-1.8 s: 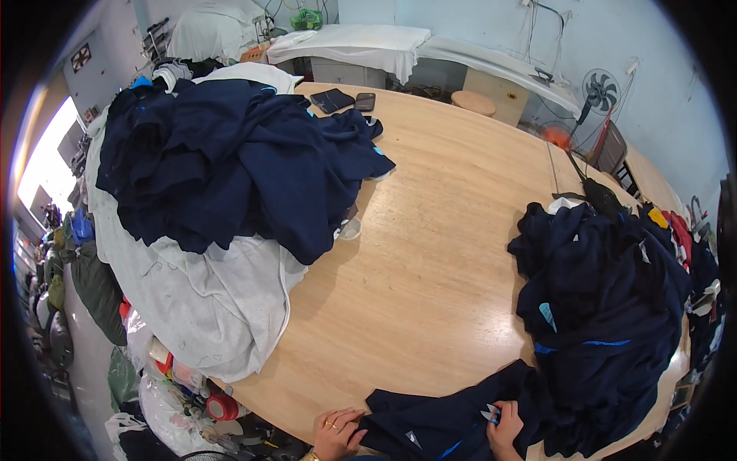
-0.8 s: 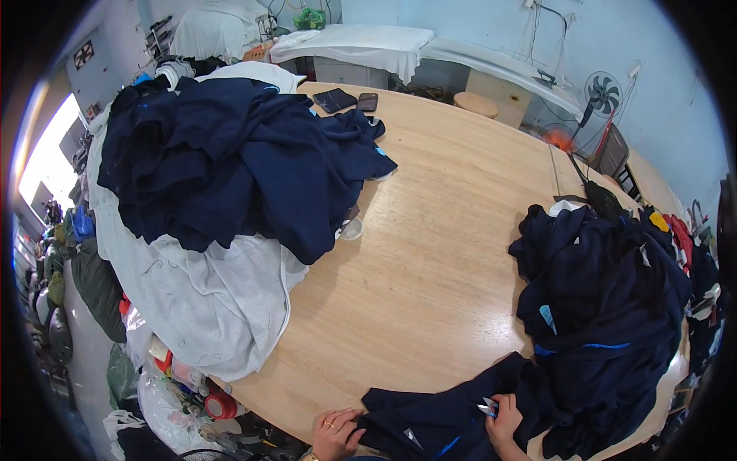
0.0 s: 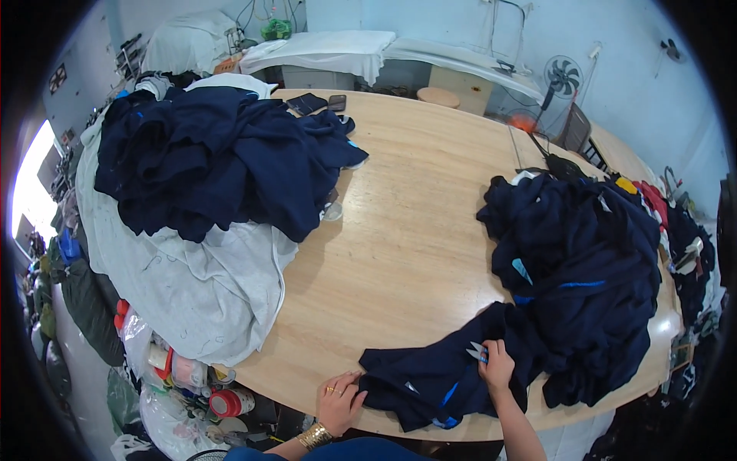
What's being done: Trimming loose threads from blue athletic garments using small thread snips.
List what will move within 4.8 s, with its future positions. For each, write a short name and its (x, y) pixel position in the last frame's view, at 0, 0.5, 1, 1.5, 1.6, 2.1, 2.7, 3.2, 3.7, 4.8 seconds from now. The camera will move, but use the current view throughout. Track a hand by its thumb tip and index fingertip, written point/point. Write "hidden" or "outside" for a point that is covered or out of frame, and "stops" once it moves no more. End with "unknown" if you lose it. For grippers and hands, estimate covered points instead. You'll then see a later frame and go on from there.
navy athletic shorts with blue stripes: (449, 371) (450, 377) (504, 430) (502, 431) (503, 431) (505, 425) (506, 426) (507, 426) (506, 427) (513, 439)
blue-handled thread snips: (479, 353) (478, 343) (531, 427) outside (505, 459) (517, 454) (493, 451) (490, 452) (506, 450) (553, 434)
right hand: (483, 353)/(485, 346) (480, 345)/(484, 340) (519, 416)/(521, 414) (488, 454)/(498, 447) (486, 451)/(496, 444) (499, 454)/(507, 442) (481, 458)/(499, 446) (479, 458)/(497, 447) (485, 450)/(497, 435) (536, 436)/(533, 435)

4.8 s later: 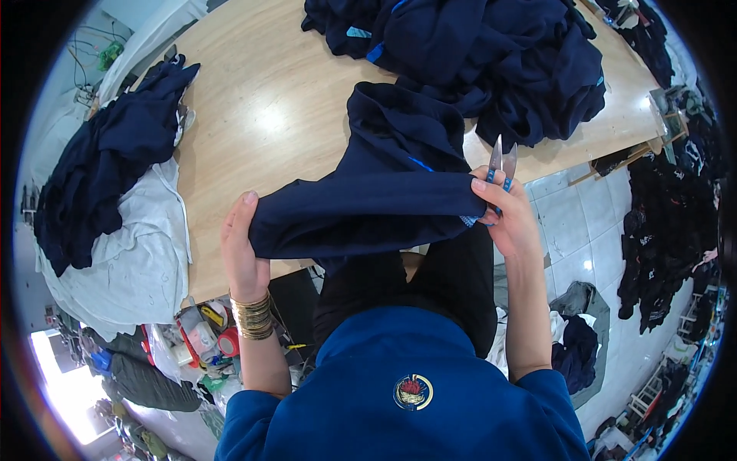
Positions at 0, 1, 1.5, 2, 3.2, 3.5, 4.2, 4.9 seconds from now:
navy athletic shorts with blue stripes: (386, 179) (395, 169) (396, 169) (395, 168) (394, 168) (395, 169) (387, 179) (368, 177)
blue-handled thread snips: (501, 169) (456, 228) (440, 231) (440, 228) (436, 228) (474, 189) (481, 208) (525, 181)
left hand: (245, 199)/(258, 196) (409, 210)/(410, 220) (409, 208)/(406, 224) (410, 210)/(407, 226) (408, 210)/(407, 224) (399, 206)/(406, 213) (333, 191)/(343, 199) (217, 208)/(219, 200)
right hand: (472, 180)/(471, 182) (436, 243)/(454, 207) (428, 246)/(451, 216) (429, 241)/(452, 217) (427, 239)/(449, 217) (461, 208)/(460, 196) (439, 234)/(441, 220) (495, 179)/(488, 177)

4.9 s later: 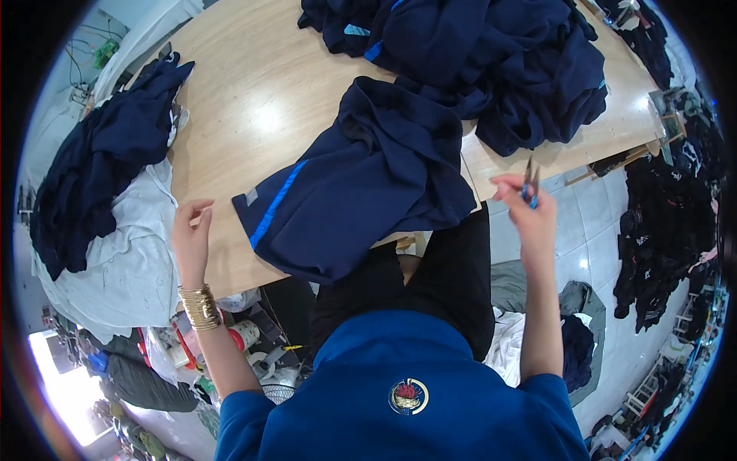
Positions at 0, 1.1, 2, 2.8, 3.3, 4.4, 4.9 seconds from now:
navy athletic shorts with blue stripes: (368, 179) (370, 215) (438, 271) (436, 286) (452, 272) (490, 233) (460, 257)
blue-handled thread snips: (530, 187) (466, 170) (516, 240) (493, 272) (529, 253) (644, 239) (536, 230)
left hand: (212, 208)/(214, 200) (389, 178)/(381, 167) (456, 253)/(456, 245) (461, 264)/(460, 254) (436, 267)/(453, 245) (335, 186)/(368, 173) (426, 222)/(447, 215)
right hand: (500, 184)/(493, 182) (436, 187)/(439, 154) (488, 247)/(503, 221) (478, 283)/(500, 259) (502, 254)/(507, 236) (635, 231)/(630, 225) (507, 243)/(505, 192)

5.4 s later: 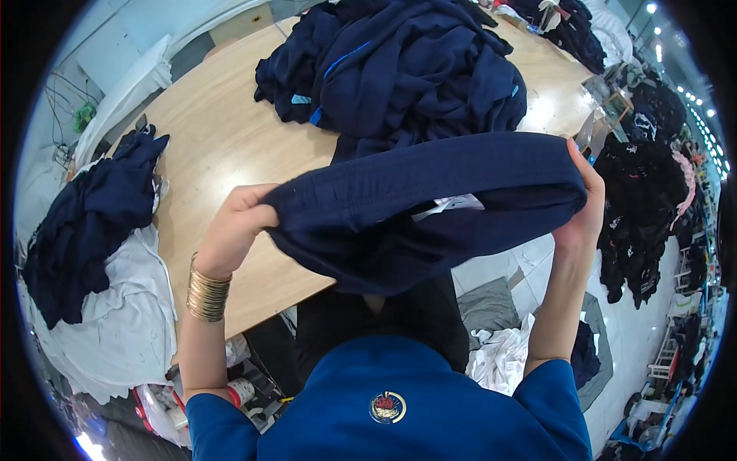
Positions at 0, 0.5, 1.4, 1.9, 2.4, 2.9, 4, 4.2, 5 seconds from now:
navy athletic shorts with blue stripes: (420, 207) (412, 221) (422, 275) (420, 282) (425, 258) (427, 258) (347, 155) (292, 135) (280, 208)
blue-handled thread snips: (587, 156) (601, 169) (503, 244) (475, 254) (572, 221) (583, 227) (542, 109) (540, 74) (442, 254)
left hand: (271, 221)/(300, 199) (272, 210)/(304, 183) (398, 275)/(419, 259) (399, 272)/(420, 258) (320, 244)/(341, 238) (319, 240)/(344, 227) (143, 70)/(160, 42) unknown
right hand: (572, 143)/(558, 139) (585, 168)/(576, 162) (481, 246)/(480, 249) (459, 265)/(454, 243) (560, 222)/(553, 219) (570, 229)/(564, 226) (529, 96)/(525, 107) (470, 76)/(463, 74) (431, 254)/(429, 245)

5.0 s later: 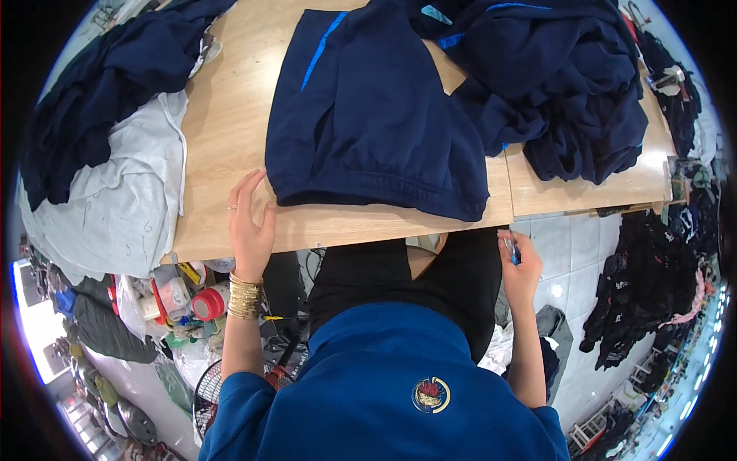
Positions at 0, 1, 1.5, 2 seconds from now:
navy athletic shorts with blue stripes: (371, 121) (394, 141) hidden (87, 90)
blue-handled thread snips: (515, 251) (524, 261) (537, 243) (527, 254)
left hand: (269, 205)/(265, 172) (379, 165)/(393, 138) unknown
right hand: (504, 246)/(507, 236) (513, 255)/(516, 253) (526, 239)/(531, 237) (517, 249)/(523, 249)

